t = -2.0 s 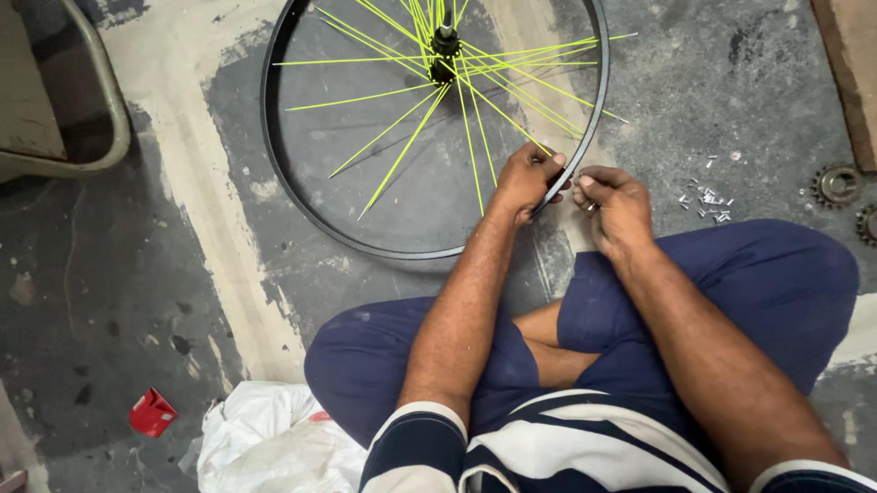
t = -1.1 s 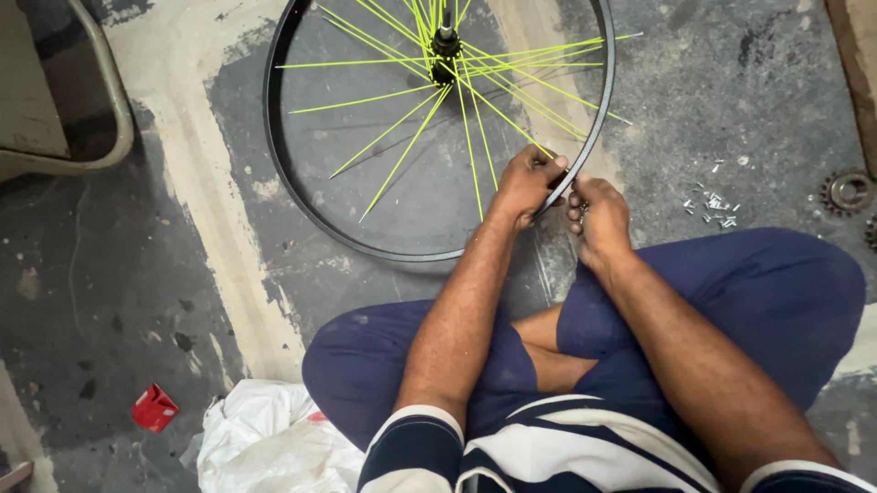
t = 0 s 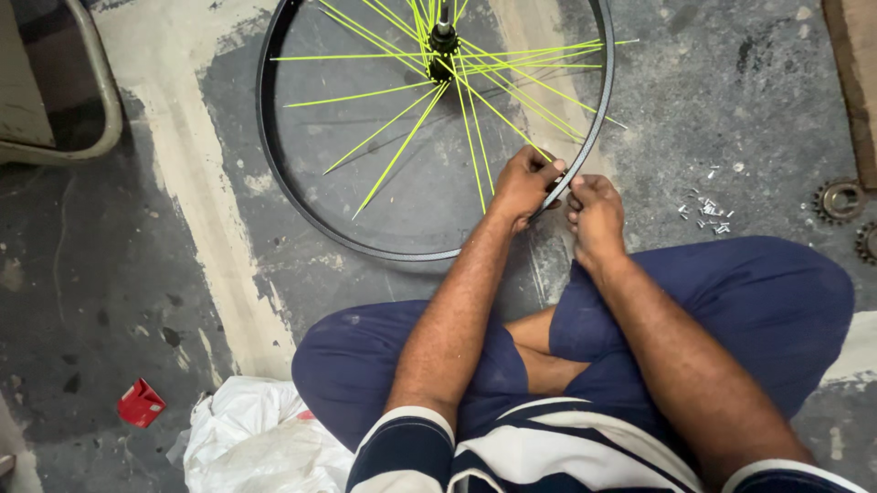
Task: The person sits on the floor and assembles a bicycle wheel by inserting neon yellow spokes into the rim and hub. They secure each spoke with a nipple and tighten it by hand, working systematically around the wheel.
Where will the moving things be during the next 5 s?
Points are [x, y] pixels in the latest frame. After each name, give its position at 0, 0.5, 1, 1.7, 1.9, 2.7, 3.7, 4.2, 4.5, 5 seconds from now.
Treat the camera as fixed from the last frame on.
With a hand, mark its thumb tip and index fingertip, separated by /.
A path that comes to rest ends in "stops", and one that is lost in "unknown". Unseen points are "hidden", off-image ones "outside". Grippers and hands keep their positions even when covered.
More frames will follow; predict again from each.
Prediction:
bicycle wheel with black rim and neon yellow spokes: [438, 78] [441, 77] [451, 79] [460, 74] [454, 67] [448, 78] [445, 76] [458, 80] [460, 73] [454, 64]
handful of silver spoke nipples: hidden [580, 216] [590, 211] [604, 202] [599, 206] [586, 221] [572, 224] [582, 224] [579, 219] [575, 211]
left hand: [563, 161]/[553, 167] [561, 161]/[552, 162] [500, 170]/[483, 161] [549, 200]/[541, 201] [562, 174]/[555, 177] [555, 176]/[543, 172] [566, 179]/[554, 181] [568, 180]/[552, 181] [570, 170]/[557, 170] [566, 164]/[552, 169]
right hand: [578, 176]/[574, 185] [582, 182]/[569, 184] [589, 181]/[579, 179] [608, 174]/[599, 168] [598, 203]/[598, 191] [585, 197]/[584, 191] [571, 202]/[574, 195] [578, 203]/[581, 195] [576, 194]/[576, 189] [579, 180]/[570, 191]

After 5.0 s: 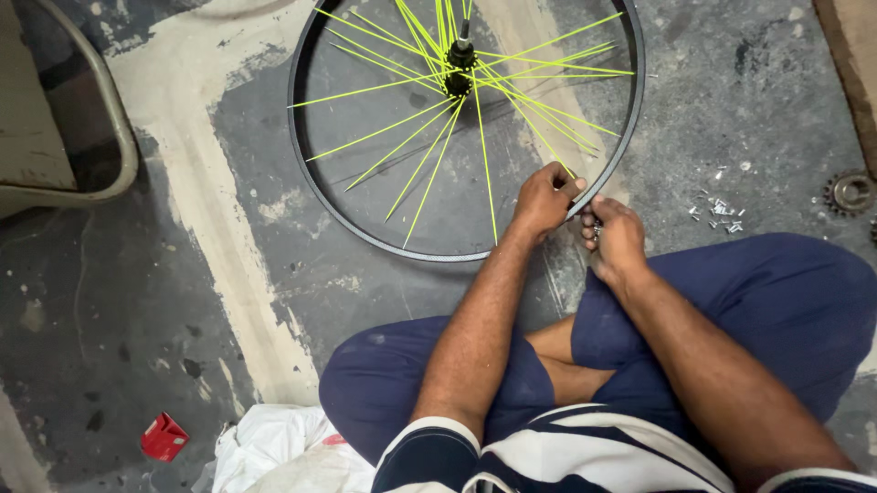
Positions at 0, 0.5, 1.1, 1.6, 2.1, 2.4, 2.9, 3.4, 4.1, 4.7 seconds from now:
bicycle wheel with black rim and neon yellow spokes: [463, 88] [463, 90] [462, 92] [464, 87] [473, 100] [473, 95] [470, 98] [466, 112] [474, 113] [439, 123]
handful of silver spoke nipples: [596, 230] [598, 232] [595, 228] [595, 225] hidden hidden hidden hidden [614, 216] [613, 239]
left hand: [584, 182]/[569, 188] [582, 182]/[569, 186] [582, 183]/[568, 187] [580, 179]/[566, 182] [503, 129]/[491, 132] [425, 86]/[430, 85] [428, 105]/[440, 103] [459, 203]/[470, 205] [563, 228]/[562, 239] [566, 203]/[563, 213]
right hand: [598, 198]/[590, 210] [598, 202]/[592, 210] [599, 200]/[591, 215] [594, 203]/[587, 197] [590, 193]/[594, 203] [572, 199]/[582, 196] [568, 201]/[575, 197] [573, 200]/[583, 198] [612, 186]/[610, 189] [613, 211]/[610, 212]

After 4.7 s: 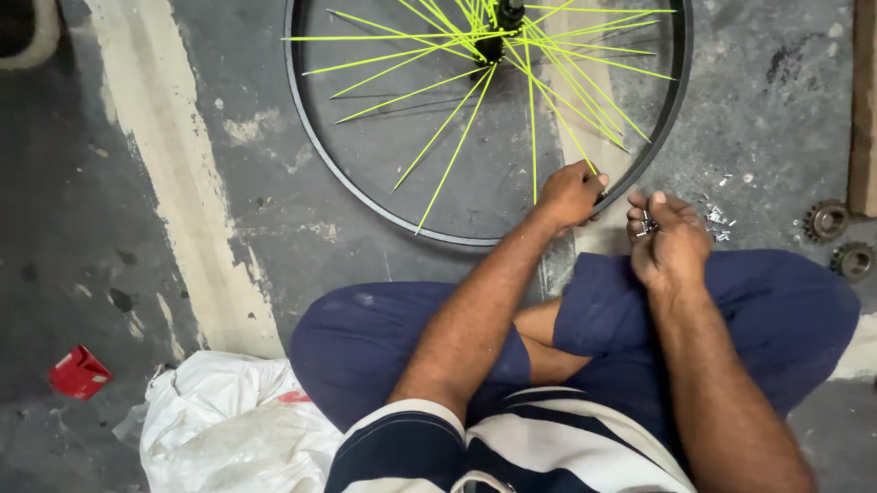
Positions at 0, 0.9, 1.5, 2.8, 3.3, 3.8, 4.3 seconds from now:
bicycle wheel with black rim and neon yellow spokes: [491, 52] [501, 50] [510, 48] [510, 49] [507, 45] [510, 46] [516, 52]
handful of silver spoke nipples: [647, 223] [623, 231] [619, 227] [620, 222] [615, 230] [620, 224] [625, 217]
left hand: [607, 176]/[599, 186] [617, 171]/[607, 186] [620, 170]/[609, 183] [620, 181]/[610, 178] [625, 174]/[608, 175] [628, 174]/[603, 179] [639, 177]/[615, 190]
right hand: [657, 194]/[651, 195] [624, 203]/[622, 196] [633, 192]/[619, 205] [626, 200]/[618, 194] [620, 211]/[615, 202] [624, 212]/[623, 200] [640, 197]/[630, 195]

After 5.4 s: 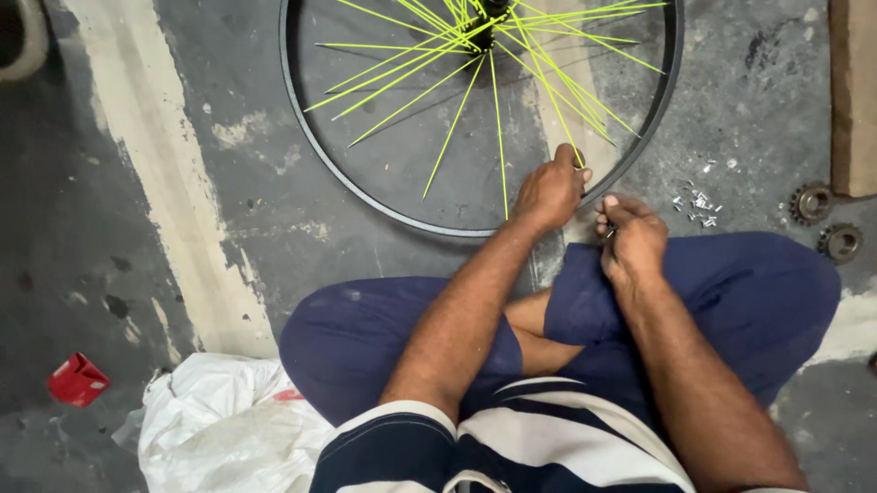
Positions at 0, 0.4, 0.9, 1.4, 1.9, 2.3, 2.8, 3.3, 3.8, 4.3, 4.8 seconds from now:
handful of silver spoke nipples: [608, 231] hidden hidden hidden hidden hidden hidden [599, 207] [595, 212] [591, 206] [601, 201]
right hand: [609, 201]/[608, 196] [602, 200]/[605, 190] [597, 200]/[601, 190] [596, 197]/[598, 187] [597, 195]/[604, 188] [596, 192]/[604, 187] [605, 184]/[597, 191] [607, 184]/[600, 194] [604, 183]/[595, 191] [595, 180]/[592, 178] [619, 169]/[602, 177]

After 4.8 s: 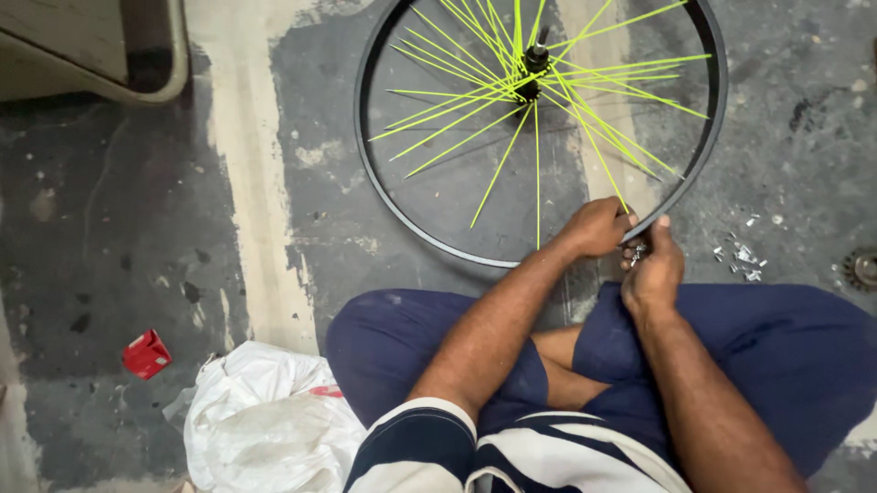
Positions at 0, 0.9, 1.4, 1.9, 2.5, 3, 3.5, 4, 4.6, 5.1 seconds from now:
bicycle wheel with black rim and neon yellow spokes: [536, 93] [541, 88] [540, 87] [538, 86] [542, 88] [545, 94] [542, 94] [534, 93] [506, 108] [511, 113]
left hand: [638, 216]/[625, 216] [637, 222]/[653, 205] [633, 221]/[650, 202] [639, 219]/[649, 204] [537, 144]/[511, 134] [568, 149]/[571, 148] [538, 163]/[529, 158] [579, 100]/[554, 48] [540, 152]/[539, 151] [521, 166]/[509, 150]
right hand: [657, 223]/[639, 229] [652, 218]/[635, 231] [651, 217]/[634, 229] [651, 216]/[633, 228] [651, 213]/[638, 230] [637, 212]/[641, 230] [629, 212]/[633, 227] [620, 219]/[625, 225] [637, 186]/[637, 195] [632, 184]/[633, 190]

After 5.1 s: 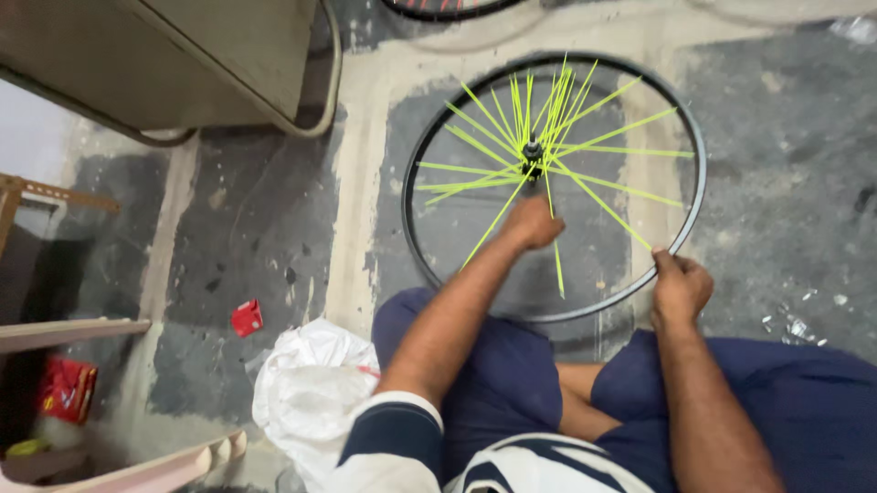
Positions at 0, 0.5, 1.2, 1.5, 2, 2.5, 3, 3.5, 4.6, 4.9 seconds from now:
handful of silver spoke nipples: hidden hidden hidden hidden hidden [687, 311] [686, 317] [670, 309] [656, 302] [658, 301]
left hand: [551, 221]/[544, 208] [520, 201]/[505, 174] [590, 241]/[563, 225] [593, 252]/[579, 252] [644, 260]/[643, 265] [646, 259]/[645, 264] [648, 263]/[646, 270] [649, 257]/[647, 264] stops
right hand: [657, 252]/[662, 260] [655, 252]/[661, 263] [652, 259]/[662, 267] [658, 254]/[665, 260] [694, 283]/[694, 276] [687, 277]/[690, 277] [682, 282]/[689, 286] [670, 283]/[671, 278] [666, 272]/[654, 282] [666, 275]/[655, 283]

